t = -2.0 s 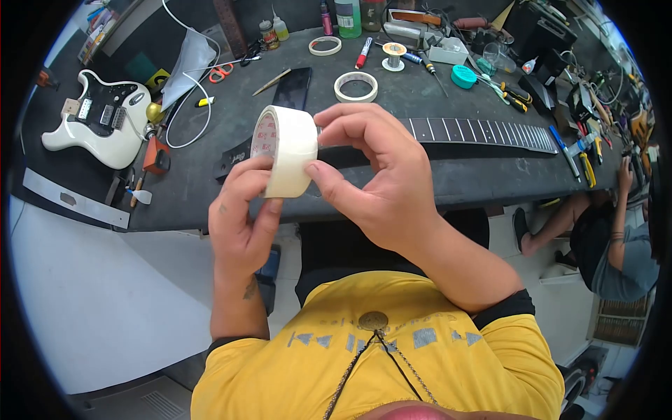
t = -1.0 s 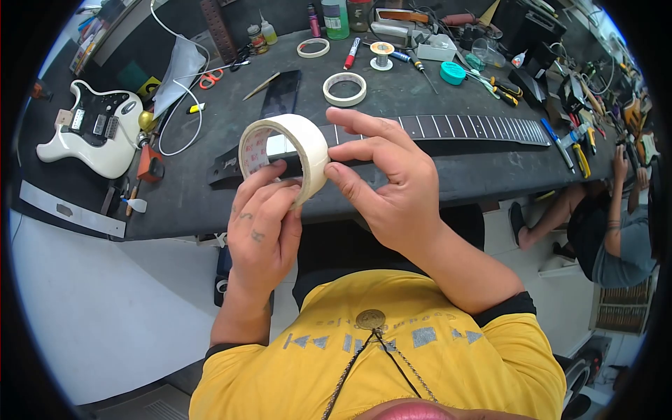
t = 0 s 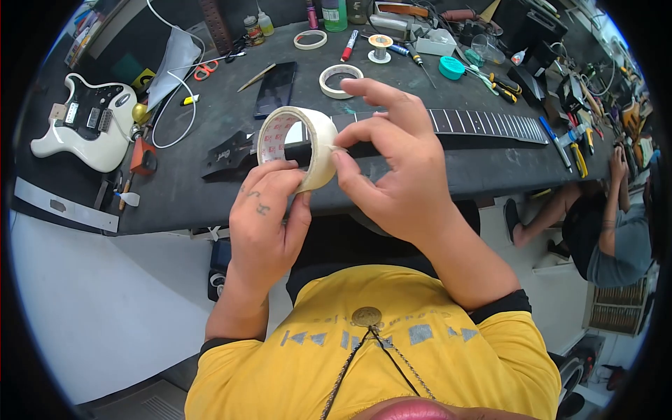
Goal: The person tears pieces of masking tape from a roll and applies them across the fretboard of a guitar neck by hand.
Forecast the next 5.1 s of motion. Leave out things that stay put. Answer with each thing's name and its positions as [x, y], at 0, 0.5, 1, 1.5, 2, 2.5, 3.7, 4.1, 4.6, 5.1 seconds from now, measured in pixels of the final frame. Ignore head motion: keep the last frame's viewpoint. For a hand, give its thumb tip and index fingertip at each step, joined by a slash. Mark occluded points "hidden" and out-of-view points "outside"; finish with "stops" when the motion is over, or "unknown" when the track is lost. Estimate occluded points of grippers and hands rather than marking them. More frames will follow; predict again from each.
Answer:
wide roll of masking tape: [297, 149] [293, 151] [276, 155] [263, 154] [273, 166] [182, 149] stops
torn piece of masking tape: hidden hidden hidden hidden hidden [344, 141] [321, 122] stops
left hand: [300, 193]/[306, 175] [288, 182]/[287, 166] [285, 178]/[278, 167] [293, 178]/[285, 163] [288, 193]/[295, 181] [187, 154]/[185, 147] [309, 109]/[318, 109] [308, 111]/[311, 112] stops
right hand: [346, 158]/[351, 145] [343, 169]/[344, 165] [337, 174]/[337, 167] [299, 177]/[298, 152] [297, 190]/[295, 182] [389, 134]/[351, 125] [324, 142]/[318, 131] [319, 147]/[313, 139] stops

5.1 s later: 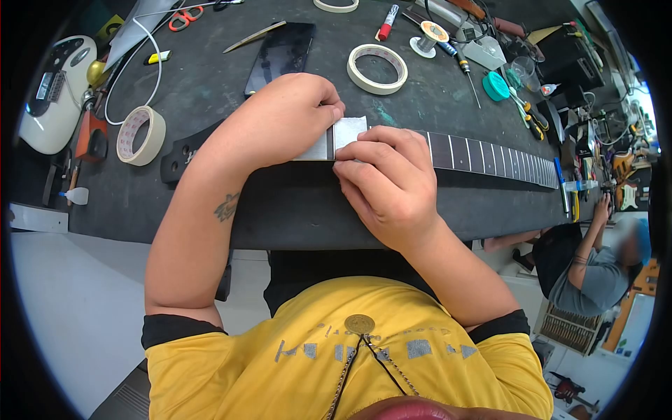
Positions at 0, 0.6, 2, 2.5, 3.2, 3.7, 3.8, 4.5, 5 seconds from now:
torn piece of masking tape: [349, 134] [350, 135] [362, 153] [368, 148] [367, 152] [356, 152] stops
left hand: [335, 110]/[332, 108] [333, 112]/[328, 110] [358, 133]/[360, 119] [343, 137]/[354, 128] [359, 133]/[365, 122] [370, 126]/[343, 131] [370, 129]/[346, 135] [366, 131]/[351, 132] [368, 128]/[330, 144]
right hand: [347, 174]/[346, 167] [350, 173]/[350, 163] [409, 170]/[419, 162] [410, 169]/[420, 161] [410, 167]/[420, 161] [407, 166]/[416, 159] stops

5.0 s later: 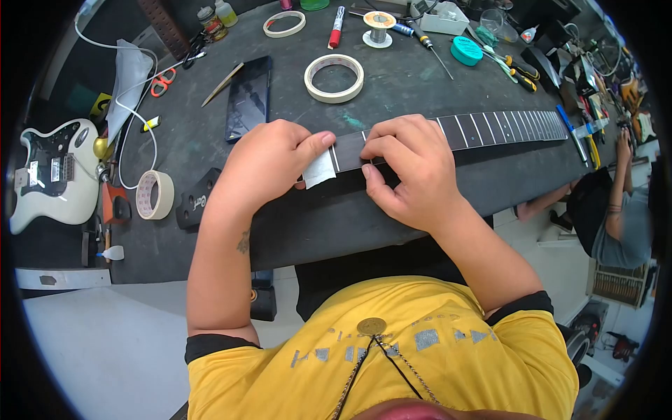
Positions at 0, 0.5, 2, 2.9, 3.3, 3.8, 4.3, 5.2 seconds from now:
wide roll of masking tape: [154, 194] [154, 194] [154, 194] [141, 216] [255, 242] [284, 299] [319, 301] [338, 278]
left hand: [330, 141]/[304, 164] [329, 184]/[300, 166] [309, 188]/[305, 155] [141, 234]/[138, 224] [234, 323]/[225, 284] [318, 353]/[305, 350] [343, 365]/[328, 344] [356, 332]/[345, 323]
right hand: [373, 167]/[375, 158] [374, 167]/[378, 160] [374, 169]/[378, 161] [387, 181]/[390, 169] [365, 329]/[372, 302] [357, 347]/[369, 351] [374, 345]/[391, 347] [385, 311]/[408, 307]

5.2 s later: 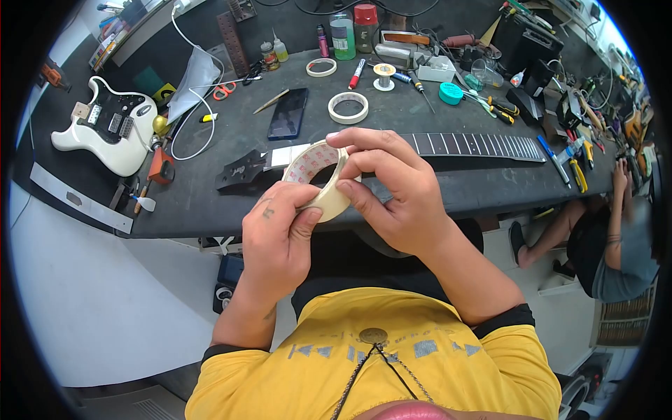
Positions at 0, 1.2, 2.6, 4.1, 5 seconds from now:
wide roll of masking tape: [319, 181] [324, 177] [334, 187] [310, 184] [195, 169]
left hand: [322, 204]/[316, 195] [326, 197]/[321, 186] [332, 202]/[331, 190] [316, 196]/[309, 199] [221, 157]/[216, 153]
right hand: [340, 188]/[350, 177] [357, 174]/[360, 161] [366, 178]/[370, 168] [331, 199]/[338, 188] [409, 145]/[374, 139]

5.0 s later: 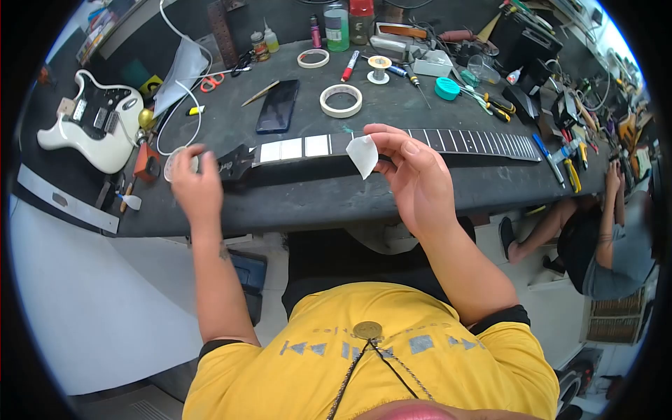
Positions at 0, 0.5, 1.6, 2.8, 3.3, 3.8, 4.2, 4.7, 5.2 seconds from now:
torn piece of masking tape: [362, 155] [346, 135] [342, 141] stops
left hand: [208, 152]/[202, 149] [335, 127]/[333, 131] [330, 129]/[327, 134] stops
right hand: [410, 144]/[372, 136] [381, 124]/[354, 120] [349, 161]/[343, 149] [352, 164]/[343, 148] [352, 163]/[343, 149] [351, 161]/[342, 148] [347, 159]/[339, 147] [344, 162]/[336, 149] [349, 171]/[337, 151]

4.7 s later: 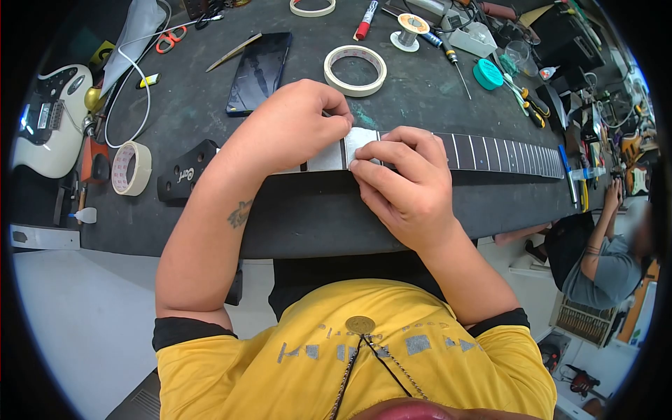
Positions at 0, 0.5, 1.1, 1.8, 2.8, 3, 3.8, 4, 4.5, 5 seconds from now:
torn piece of masking tape: [360, 145] [360, 144] [362, 146] [363, 151] [363, 151] [363, 151] [375, 157] [368, 155] [359, 144] [368, 151]
left hand: [340, 125]/[339, 126] [342, 125]/[340, 126] [345, 125]/[339, 126] [338, 120]/[347, 100] [364, 131]/[357, 109] [360, 118]/[352, 117] [381, 139]/[375, 127] [378, 130]/[356, 137] [371, 165]/[348, 144] [378, 181]/[359, 136]
right hand: [364, 179]/[358, 167] [371, 194]/[359, 170] [385, 195]/[365, 161] [393, 160]/[385, 124] [429, 192]/[443, 176] [430, 188]/[444, 175] [424, 179]/[438, 172] stops

